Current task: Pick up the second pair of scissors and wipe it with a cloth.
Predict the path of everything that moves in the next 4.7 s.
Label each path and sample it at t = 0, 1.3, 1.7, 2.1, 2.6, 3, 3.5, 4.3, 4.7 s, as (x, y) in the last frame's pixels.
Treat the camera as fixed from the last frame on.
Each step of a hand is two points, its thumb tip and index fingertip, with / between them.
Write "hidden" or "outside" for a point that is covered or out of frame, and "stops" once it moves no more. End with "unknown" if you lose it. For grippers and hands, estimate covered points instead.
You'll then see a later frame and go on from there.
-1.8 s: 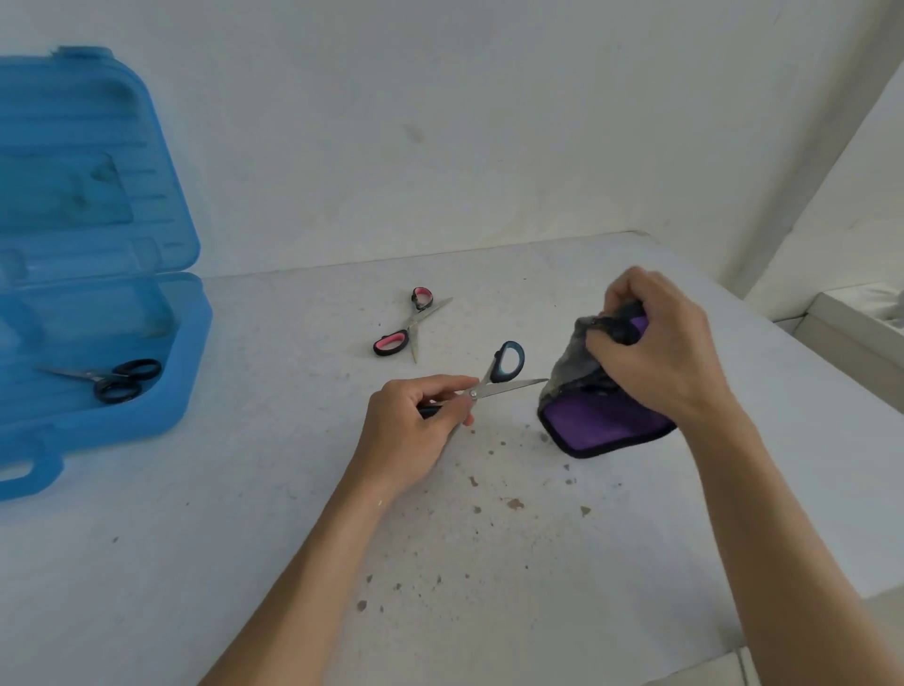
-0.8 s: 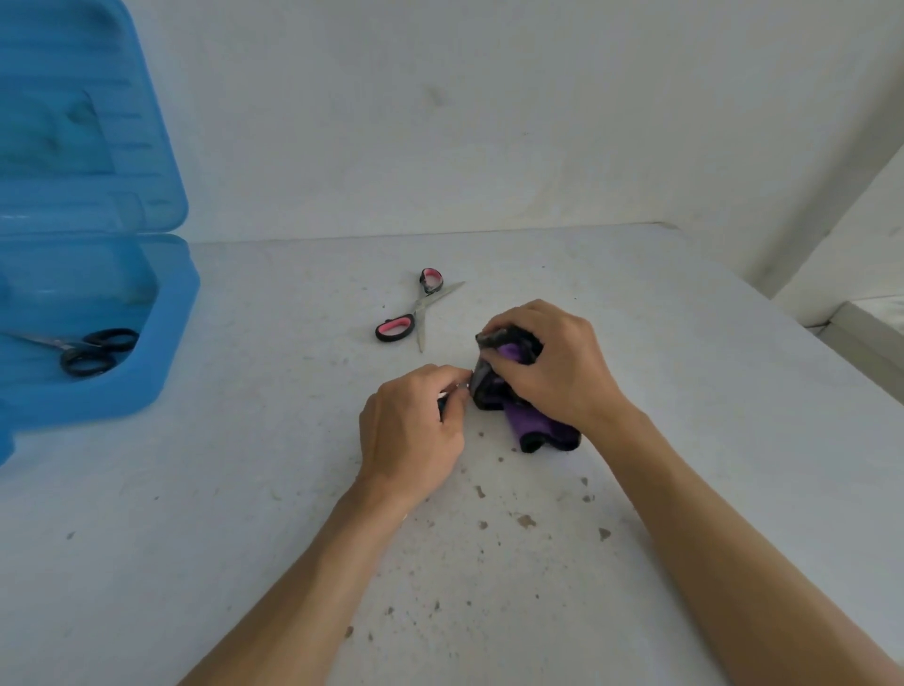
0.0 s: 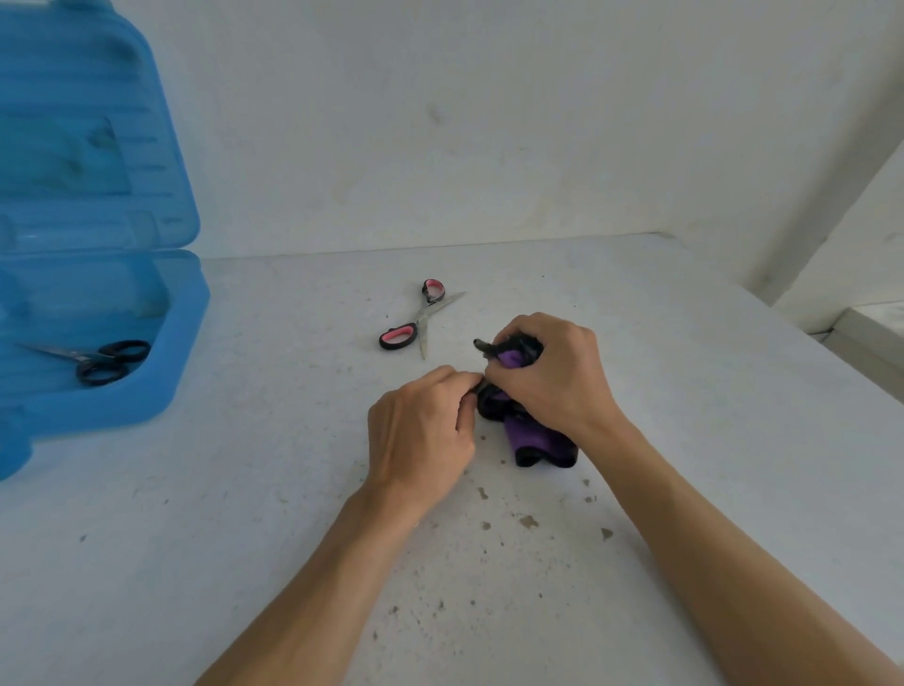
scissors with blue and black handles: (477, 388) (486, 390) (479, 389) (480, 389) (480, 391) (483, 388) (474, 389) (479, 384) (459, 349)
purple and grey cloth: (523, 406) (533, 410) (534, 408) (549, 406) (535, 396) (550, 375) (539, 400) (561, 409) (559, 387)
left hand: (466, 391)/(477, 389) (478, 392)/(490, 387) (472, 386)/(484, 380) (469, 385)/(479, 376) (473, 388)/(484, 375) (472, 384)/(482, 371) (471, 385)/(480, 373) (467, 383)/(479, 370) (444, 354)/(454, 338)
right hand: (496, 368)/(498, 355) (510, 359)/(510, 345) (508, 362)/(508, 349) (515, 374)/(511, 358) (524, 348)/(524, 339) (557, 313)/(560, 302) (519, 356)/(522, 345) (533, 342)/(545, 330) (549, 330)/(558, 322)

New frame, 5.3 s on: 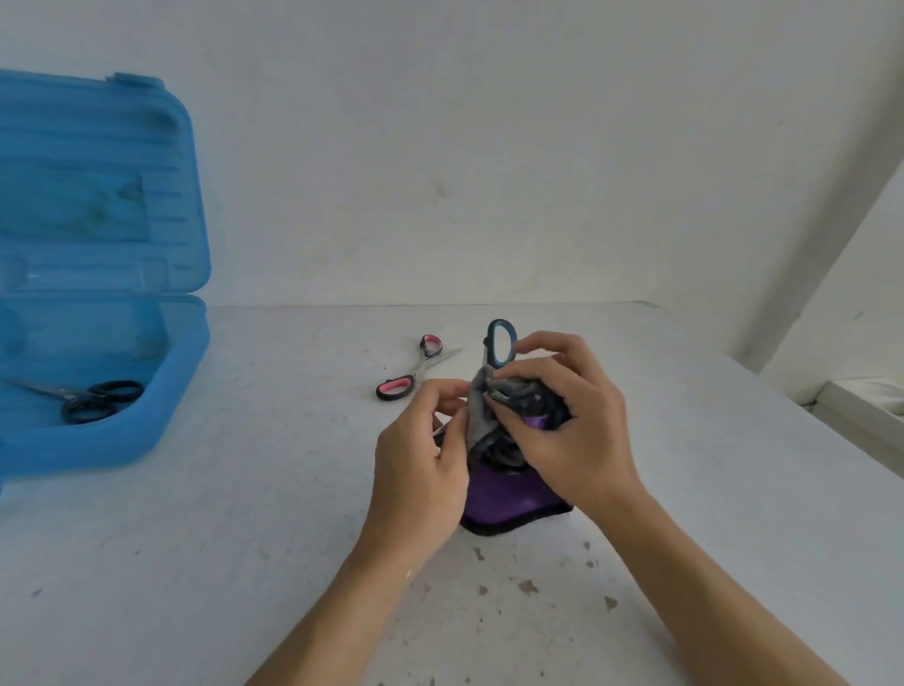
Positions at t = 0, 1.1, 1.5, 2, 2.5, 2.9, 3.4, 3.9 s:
scissors with blue and black handles: (489, 365) (469, 405) (472, 406) (484, 415) (482, 412) (439, 387) (411, 376) (444, 383)
purple and grey cloth: (510, 453) (527, 449) (539, 439) (513, 461) (512, 462) (559, 429) (544, 441) (498, 466)
left hand: (467, 403)/(477, 391) (470, 408)/(465, 413) (471, 411)/(465, 411) (477, 423)/(490, 414) (467, 425)/(485, 411) (435, 396)/(442, 384) (418, 388)/(412, 383) (453, 396)/(445, 393)
right hand: (492, 402)/(501, 376) (526, 382)/(533, 373) (545, 380)/(549, 369) (500, 416)/(484, 392) (499, 428)/(478, 405) (577, 369)/(576, 349) (556, 377)/(556, 366) (492, 410)/(487, 384)

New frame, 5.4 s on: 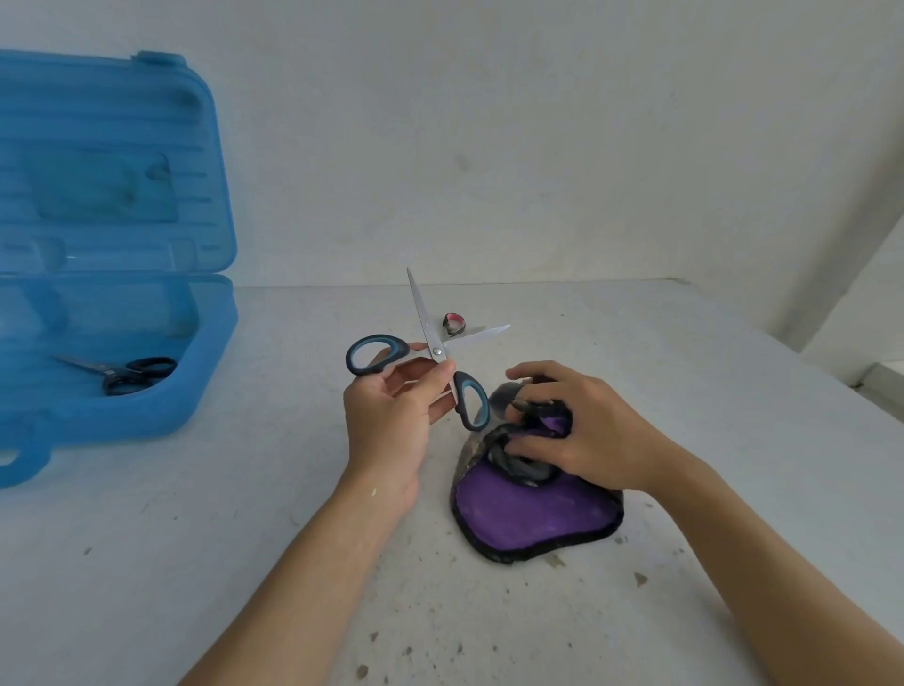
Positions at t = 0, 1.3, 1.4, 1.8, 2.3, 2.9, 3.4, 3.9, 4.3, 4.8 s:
scissors with blue and black handles: (438, 351) (432, 342) (431, 342) (443, 345) (431, 355) (431, 358) (442, 345) (457, 342) (464, 348) (443, 346)
purple and grey cloth: (531, 481) (573, 398) (566, 406) (546, 420) (522, 427) (507, 419) (532, 431) (594, 360) (619, 349) (511, 397)
left hand: (447, 365)/(442, 359) (443, 353)/(433, 343) (445, 355)/(435, 342) (457, 360)/(450, 352) (443, 369)/(438, 364) (444, 368)/(443, 369) (455, 362)/(453, 351) (460, 360)/(464, 339) (456, 359)/(470, 346) (438, 351)/(451, 354)
right hand: (508, 446)/(504, 421) (586, 370)/(557, 373) (552, 368)/(545, 382) (509, 390)/(529, 358) (504, 414)/(489, 392) (507, 420)/(482, 399) (495, 399)/(489, 377) (584, 346)/(610, 300) (621, 326)/(645, 292) (500, 394)/(489, 369)

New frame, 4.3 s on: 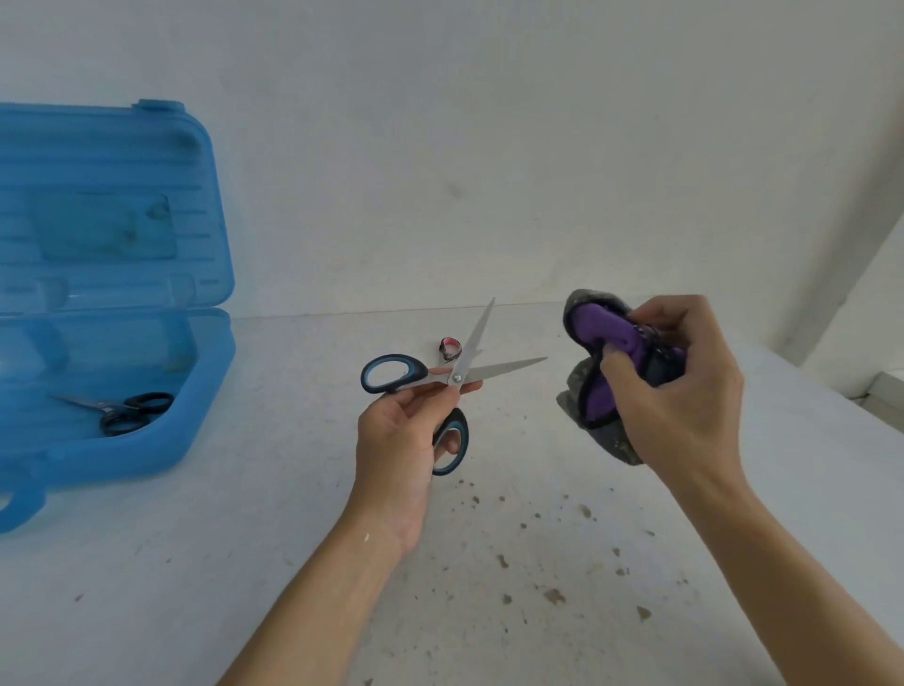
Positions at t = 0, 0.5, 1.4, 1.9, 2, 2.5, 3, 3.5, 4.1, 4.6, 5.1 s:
scissors with blue and black handles: (456, 378) (435, 376) (469, 393) (483, 421) (485, 422) (482, 421) (493, 416) (488, 397) (487, 407) stops
purple and grey cloth: (610, 375) (504, 425) (603, 363) (529, 406) (532, 406) (524, 411) (587, 381) (570, 386) (517, 412) (515, 416) (598, 398)
left hand: (449, 389)/(462, 376) (430, 381)/(444, 383) (460, 397)/(469, 398) (474, 420)/(498, 419) (476, 420)/(495, 418) (472, 419)/(488, 419) (475, 419)/(486, 418) (460, 418)/(470, 398) (450, 441)/(473, 424) (449, 449)/(477, 428) (466, 413)/(482, 404)
right hand: (612, 352)/(633, 319) (493, 423)/(482, 398) (617, 350)/(614, 311) (543, 406)/(506, 393) (545, 400)/(511, 385) (525, 408)/(505, 394) (595, 369)/(587, 342) (575, 373)/(569, 340) (523, 401)/(508, 386) (523, 404)/(502, 393) (605, 367)/(600, 342)

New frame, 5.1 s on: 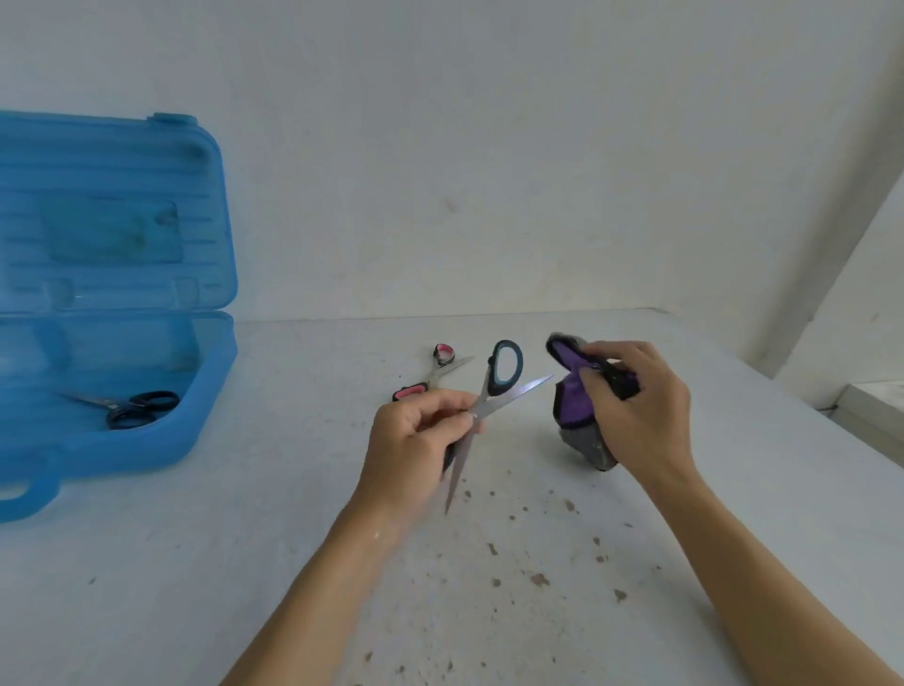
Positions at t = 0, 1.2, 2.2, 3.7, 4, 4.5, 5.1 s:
scissors with blue and black handles: (479, 409) (474, 415) (461, 442) (434, 370) (428, 373) (434, 368) (425, 371)
purple and grey cloth: (582, 400) (524, 410) (509, 439) (549, 397) (516, 442) (494, 442) (494, 442)
left hand: (461, 411)/(475, 403) (465, 386)/(496, 422) (467, 409)/(476, 426) (446, 395)/(450, 374) (456, 401)/(445, 379) (443, 401)/(432, 374) (445, 403)/(439, 379)
right hand: (589, 372)/(583, 348) (528, 389)/(515, 353) (504, 418)/(489, 398) (558, 364)/(557, 339) (503, 412)/(493, 381) (498, 424)/(468, 392) (490, 431)/(472, 407)

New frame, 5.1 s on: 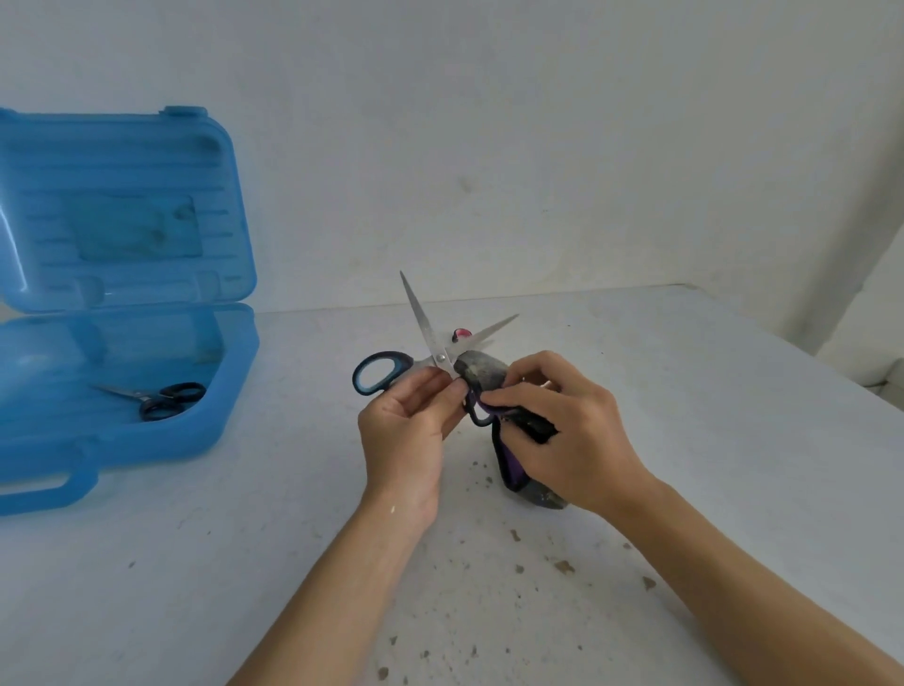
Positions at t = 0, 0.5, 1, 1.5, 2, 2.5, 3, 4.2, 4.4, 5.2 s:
scissors with blue and black handles: (442, 358) (459, 352) (458, 360) (459, 354) (461, 358) (459, 360) (468, 350) (467, 383) stops
purple and grey cloth: (514, 429) (516, 434) (534, 417) (504, 438) (534, 457) (499, 455) (586, 389) (516, 430) (517, 434) (542, 415)
left hand: (463, 390)/(457, 366) (462, 383)/(479, 357) (467, 369)/(481, 363) (451, 372)/(492, 361) (453, 372)/(482, 362) (451, 374)/(481, 362) (458, 373)/(505, 363) (465, 395)/(485, 391) (465, 398)/(474, 413) (446, 396)/(462, 387)
right hand: (510, 417)/(491, 394) (500, 411)/(501, 382) (530, 381)/(532, 355) (505, 422)/(474, 396) (525, 429)/(495, 422) (492, 440)/(464, 412) (596, 344)/(593, 330) (509, 405)/(492, 394) (512, 402)/(499, 394) (547, 381)/(538, 362)

